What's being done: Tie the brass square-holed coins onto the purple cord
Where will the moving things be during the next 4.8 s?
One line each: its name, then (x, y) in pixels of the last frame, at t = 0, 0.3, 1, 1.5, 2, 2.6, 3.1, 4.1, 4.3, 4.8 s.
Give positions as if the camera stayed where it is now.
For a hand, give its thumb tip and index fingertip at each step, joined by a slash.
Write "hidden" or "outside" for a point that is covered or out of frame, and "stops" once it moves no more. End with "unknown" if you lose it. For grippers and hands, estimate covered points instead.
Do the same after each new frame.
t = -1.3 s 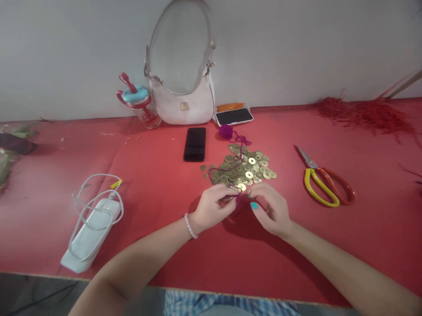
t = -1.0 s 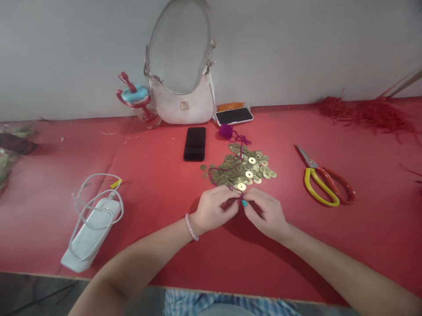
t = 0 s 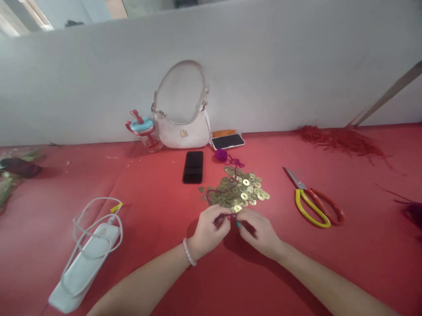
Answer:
purple cord: (233, 216) (225, 210) (235, 213) (235, 212) (235, 214) stops
brass square-holed coin: hidden (229, 219) (236, 209) (235, 210) (236, 211) (235, 212) (235, 212) (237, 215) hidden hidden
left hand: (226, 219)/(232, 216) (223, 210)/(226, 210) (231, 217)/(237, 214) (231, 216)/(237, 213) (231, 217)/(238, 214) (230, 217)/(236, 216) (229, 218)/(234, 216) (234, 219)/(237, 219) (232, 218)/(237, 217) (233, 217)/(239, 214)
right hand: (240, 222)/(236, 224) (236, 234)/(226, 233) (243, 214)/(237, 211) (244, 213)/(236, 213) (242, 214)/(236, 216) (243, 218)/(237, 218) (241, 219)/(237, 219) (245, 220)/(239, 218) (245, 219)/(240, 220) (242, 218)/(239, 219)

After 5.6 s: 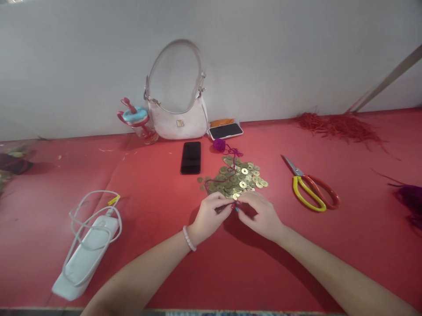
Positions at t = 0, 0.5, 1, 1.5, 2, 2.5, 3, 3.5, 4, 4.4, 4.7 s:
purple cord: (236, 204) (239, 204) (239, 206) (237, 206) (239, 208) (237, 208) (223, 191) stops
left hand: (232, 205)/(239, 203) (234, 207)/(239, 205) (233, 207)/(239, 203) (232, 207)/(239, 204) (234, 211)/(239, 211) (236, 212)/(241, 214) (221, 193)/(224, 191) (220, 193)/(224, 191) stops
right hand: (241, 206)/(238, 205) (245, 207)/(241, 208) (245, 207)/(241, 209) (245, 208)/(238, 209) (243, 206)/(241, 207) (240, 207)/(235, 212) (233, 228)/(217, 213) (240, 216)/(225, 195) (239, 215)/(227, 193) (253, 209)/(249, 216) (252, 205)/(248, 199)

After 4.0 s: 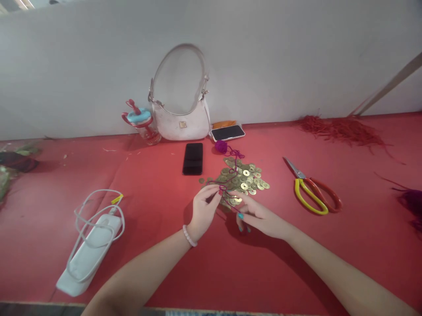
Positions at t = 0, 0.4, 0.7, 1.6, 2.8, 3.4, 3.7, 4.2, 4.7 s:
purple cord: (225, 193) (224, 191) (225, 191) (236, 207) (239, 204) (240, 203) (244, 207) (245, 212) (238, 202)
left hand: (221, 192)/(224, 190) (219, 191)/(223, 189) (220, 192)/(224, 190) (230, 205)/(237, 202) (232, 208)/(240, 207) (232, 209)/(240, 207) (237, 214)/(244, 213) (238, 217)/(246, 219) (231, 207)/(238, 205)
right hand: (240, 216)/(229, 194) (255, 210)/(250, 217) (253, 207)/(250, 200) (232, 225)/(241, 240) (237, 210)/(234, 202) (246, 204)/(246, 205) (260, 190)/(259, 194) (273, 182)/(270, 192) (249, 194)/(246, 195)

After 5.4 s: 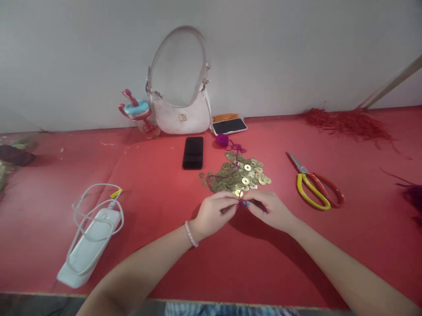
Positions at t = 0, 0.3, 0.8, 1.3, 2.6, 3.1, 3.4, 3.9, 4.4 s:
purple cord: (241, 201) (243, 203) (243, 206) (244, 207) (241, 204) (242, 203) (238, 195) (237, 195) (233, 194)
left hand: (236, 206)/(243, 205) (239, 209)/(245, 209) (240, 211)/(244, 212) (240, 209)/(246, 210) (238, 207)/(244, 211) (236, 206)/(243, 206) (232, 200)/(238, 199) (231, 200)/(237, 198) (227, 198)/(235, 194)
right hand: (247, 202)/(243, 205) (248, 200)/(246, 205) (242, 197)/(243, 204) (241, 202)/(242, 208) (243, 201)/(245, 208) (248, 203)/(245, 205) (248, 194)/(241, 192) (241, 202)/(238, 191) (244, 206)/(237, 195)

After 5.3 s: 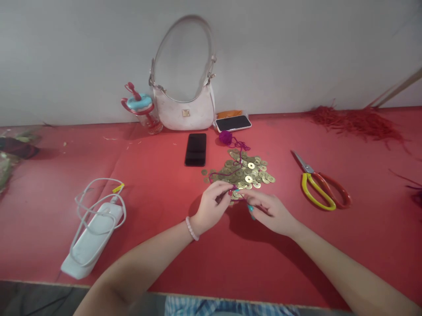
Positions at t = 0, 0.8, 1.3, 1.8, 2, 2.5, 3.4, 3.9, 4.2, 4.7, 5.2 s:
purple cord: (234, 190) (234, 190) (234, 189) (241, 197) (239, 198) (241, 198) (245, 206) (246, 210) (241, 205) (239, 200) (238, 200)
left hand: (229, 193)/(236, 189) (227, 192)/(235, 187) (228, 192)/(235, 187) (237, 200)/(243, 199) (235, 198)/(242, 198) (236, 199)/(243, 200) (240, 207)/(247, 212) (239, 213)/(249, 213) (237, 207)/(243, 206) (234, 202)/(240, 200) (233, 201)/(240, 198)
right hand: (252, 207)/(237, 193) (256, 218)/(234, 189) (253, 217)/(233, 191) (242, 197)/(235, 198) (241, 197)/(238, 200) (242, 198)/(244, 196) (244, 193)/(243, 197) (244, 192)/(242, 196) (243, 193)/(242, 198) (246, 211)/(245, 205) (243, 208)/(238, 203)

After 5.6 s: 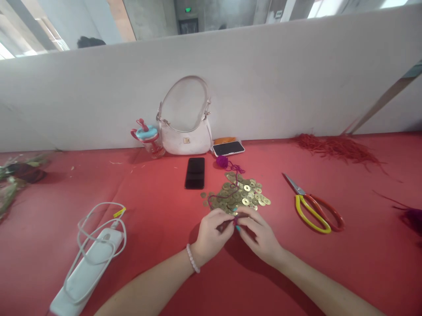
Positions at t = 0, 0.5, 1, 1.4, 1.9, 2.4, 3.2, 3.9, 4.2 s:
purple cord: (235, 221) (235, 217) (237, 212) (236, 214) (237, 215) (234, 215) (239, 217) stops
brass square-holed coin: hidden hidden hidden hidden hidden (235, 228) (240, 219) (240, 226) (241, 224)
right hand: (241, 226)/(235, 225) (243, 230)/(238, 232) (251, 206)/(244, 201) (249, 215)/(244, 212) (243, 217)/(239, 219) (243, 235)/(232, 236) (247, 219)/(242, 220) (241, 219)/(243, 220) (243, 219)/(243, 219)

